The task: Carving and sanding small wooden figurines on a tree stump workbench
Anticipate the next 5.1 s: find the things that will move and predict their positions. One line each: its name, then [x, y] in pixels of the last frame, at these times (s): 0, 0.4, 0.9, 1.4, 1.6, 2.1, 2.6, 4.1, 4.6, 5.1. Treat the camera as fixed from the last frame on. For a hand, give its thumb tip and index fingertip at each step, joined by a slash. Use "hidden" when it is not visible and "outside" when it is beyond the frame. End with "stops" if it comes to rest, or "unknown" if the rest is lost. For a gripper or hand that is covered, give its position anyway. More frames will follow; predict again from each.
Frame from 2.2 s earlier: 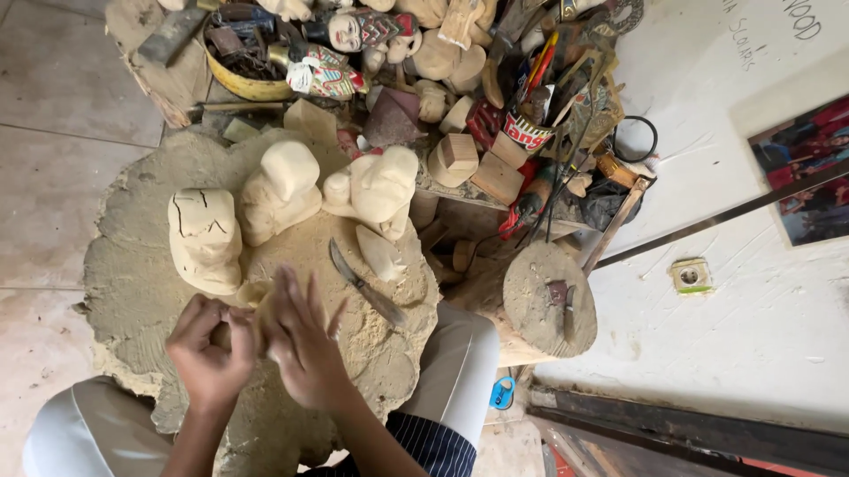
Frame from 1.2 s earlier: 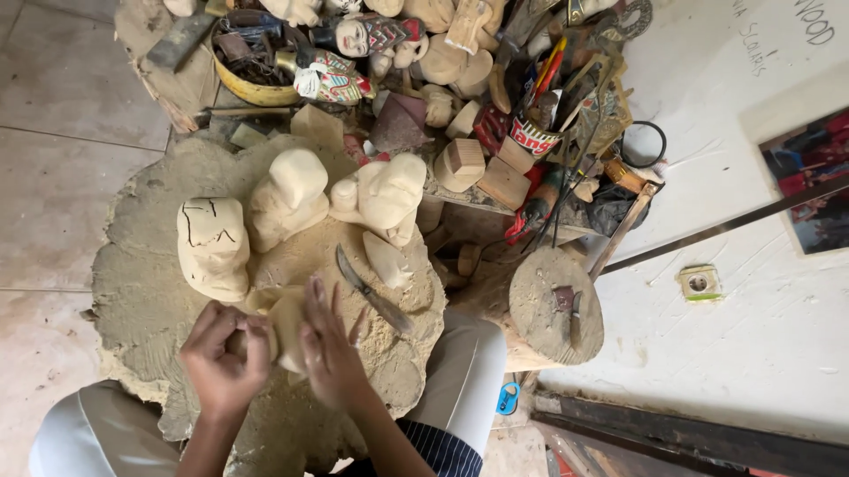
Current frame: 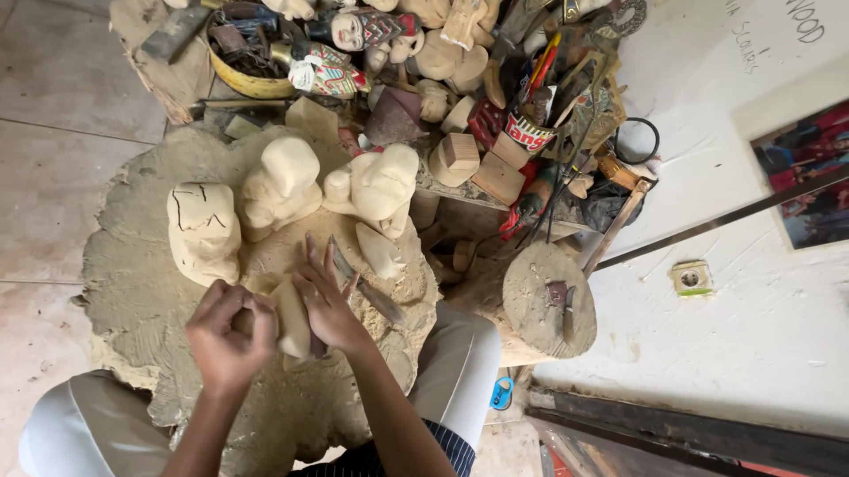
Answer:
pale carved wooden figurine: [281, 318] [293, 311] [299, 316] [297, 314] [294, 316] [292, 316] [287, 320] [281, 322] [280, 320] [263, 324]
folded piece of sandpaper: [317, 344] [329, 332] [333, 332] [331, 333] [330, 338] [326, 354] [323, 349] [320, 345] [327, 347] [326, 329]
left hand: [258, 298]/[262, 296] [278, 290]/[272, 304] [279, 290]/[273, 305] [284, 291]/[277, 303] [267, 288]/[272, 305] [266, 288]/[264, 310] [260, 294]/[261, 314] [254, 304]/[254, 319] [228, 301]/[235, 324] [243, 323]/[218, 302]
right hand: [301, 275]/[290, 247] [295, 284]/[300, 244] [297, 266]/[297, 234] [302, 267]/[306, 234] [306, 284]/[308, 245] [306, 281]/[310, 242] [300, 274]/[305, 236] [291, 269]/[302, 231] [326, 278]/[332, 244] [347, 320]/[359, 288]

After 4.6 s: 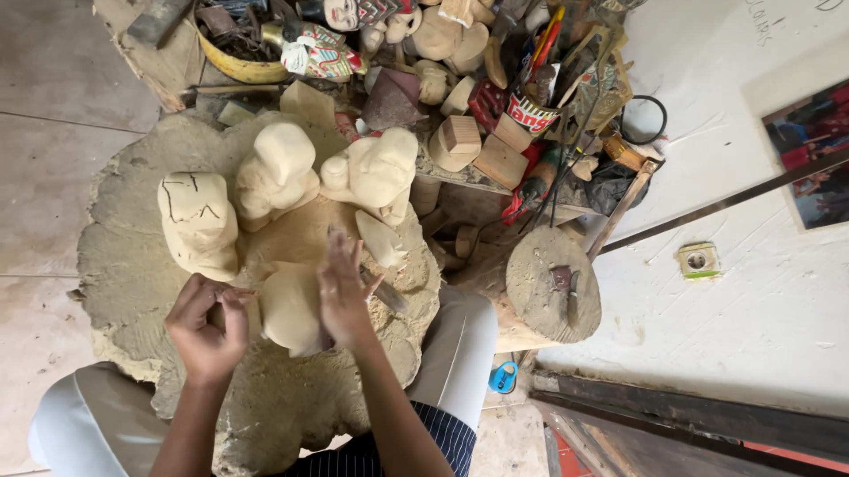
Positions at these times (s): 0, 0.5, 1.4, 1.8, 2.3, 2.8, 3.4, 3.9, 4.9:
pale carved wooden figurine: [279, 307] [262, 311] [256, 310] [261, 313] [260, 309] [259, 308] [251, 308] stops
folded piece of sandpaper: [328, 334] [326, 316] [330, 347] [325, 305] [350, 307] [315, 296] [301, 284] [297, 257] [313, 312]
left hand: [225, 288]/[233, 312] [242, 311]/[215, 289] [328, 315]/[349, 275] [275, 297]/[283, 268] [296, 290]/[294, 266] [298, 274]/[290, 257] [280, 276]/[277, 256] [278, 275]/[279, 259] [285, 276]/[280, 259]
right hand: [325, 265]/[331, 229] [347, 307]/[359, 275] [321, 361]/[316, 314] [318, 341]/[325, 308] [356, 324]/[352, 308] [315, 314]/[312, 286] [311, 307]/[307, 281] [304, 268]/[295, 249] [307, 326]/[304, 298]

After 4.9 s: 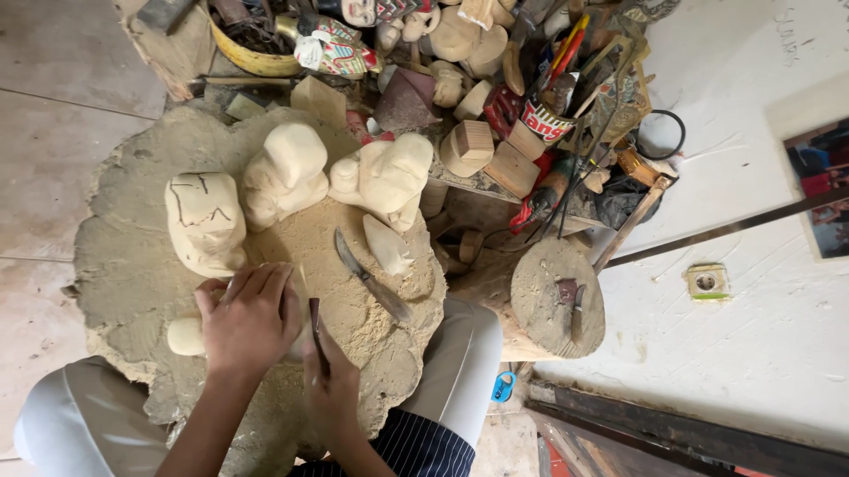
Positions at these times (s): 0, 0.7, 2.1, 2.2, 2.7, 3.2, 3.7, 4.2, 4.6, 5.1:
folded piece of sandpaper: [317, 329] [310, 307] [321, 320] [325, 323] [329, 339] [319, 314] [315, 302] [302, 278] [318, 332] [310, 303]
left hand: [290, 289]/[286, 270] [284, 283]/[285, 270] [300, 285]/[288, 285] [306, 282]/[290, 280] [300, 281]/[287, 283] [292, 280]/[278, 294] [292, 281]/[282, 289] [294, 274]/[283, 288] [295, 277]/[282, 289] [285, 272]/[280, 287]
right hand: [311, 344]/[308, 312] [320, 326]/[313, 301] [324, 343]/[317, 309] [329, 346]/[320, 316] [326, 349]/[323, 319] [325, 322]/[313, 298] [323, 314]/[314, 289] [316, 293]/[300, 262] [326, 344]/[318, 312] [326, 308]/[309, 288]

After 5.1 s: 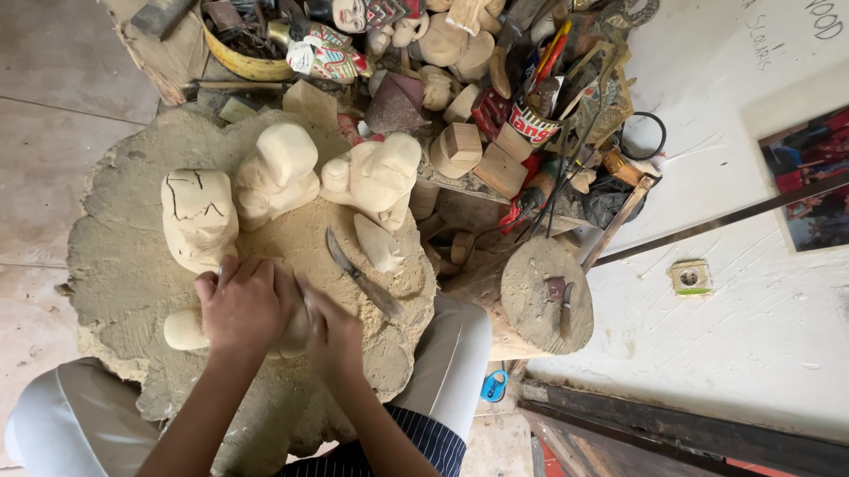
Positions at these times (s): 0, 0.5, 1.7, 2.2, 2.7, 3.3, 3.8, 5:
pale carved wooden figurine: [247, 315] [244, 318] [247, 322] [264, 332] [265, 324] [296, 331] [332, 289] [295, 328]
folded piece of sandpaper: [301, 294] [296, 279] [327, 300] [335, 307] stops
left hand: [277, 268]/[271, 284] [286, 274]/[272, 286] [302, 304]/[284, 267] [315, 297]/[305, 287] [297, 264]/[283, 283] [318, 284]/[329, 285] [319, 325]/[311, 284] [318, 313]/[303, 258]
right hand: [317, 303]/[300, 284] [309, 288]/[297, 268] [321, 340]/[311, 313] [304, 358]/[314, 320] [249, 391]/[300, 310] [313, 359]/[338, 288] [380, 286]/[367, 286] [341, 328]/[338, 302]

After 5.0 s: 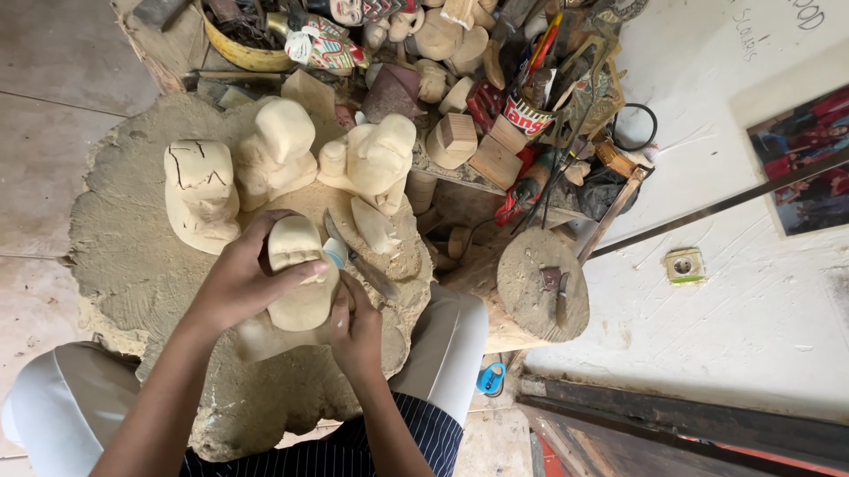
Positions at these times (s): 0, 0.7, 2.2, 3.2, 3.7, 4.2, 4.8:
pale carved wooden figurine: [295, 289] [297, 276] [292, 271] [282, 269] [281, 266] [282, 267] [288, 266]
folded piece of sandpaper: [336, 252] [348, 249] [335, 262] [297, 251] [296, 229] [296, 240] [297, 229]
left hand: [318, 271]/[303, 220] [314, 276]/[297, 228] [288, 226]/[304, 226] [278, 238]/[296, 241] [283, 241]/[291, 239] [287, 253]/[292, 243] [287, 246]/[298, 241]
right hand: [340, 292]/[336, 269] [369, 272]/[362, 264] [341, 230]/[337, 218] [334, 274]/[320, 249] [335, 268]/[320, 235] [332, 283]/[322, 256] [330, 265]/[316, 234]

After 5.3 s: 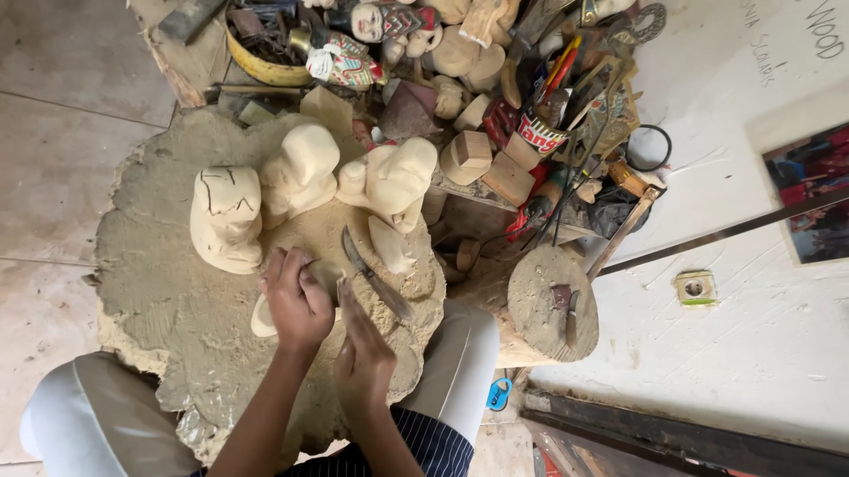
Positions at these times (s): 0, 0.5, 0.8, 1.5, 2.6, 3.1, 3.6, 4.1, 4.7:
folded piece of sandpaper: [341, 294] [350, 286] [341, 278] [335, 265] [340, 265] [347, 281] [341, 275] [339, 282] [340, 264]
right hand: [364, 332]/[344, 298] [361, 302]/[356, 278] [355, 300]/[343, 269] [354, 282]/[337, 252] [359, 285]/[345, 256] [362, 297]/[348, 272] [358, 299]/[344, 269] [357, 314]/[343, 283] [358, 287]/[341, 256]

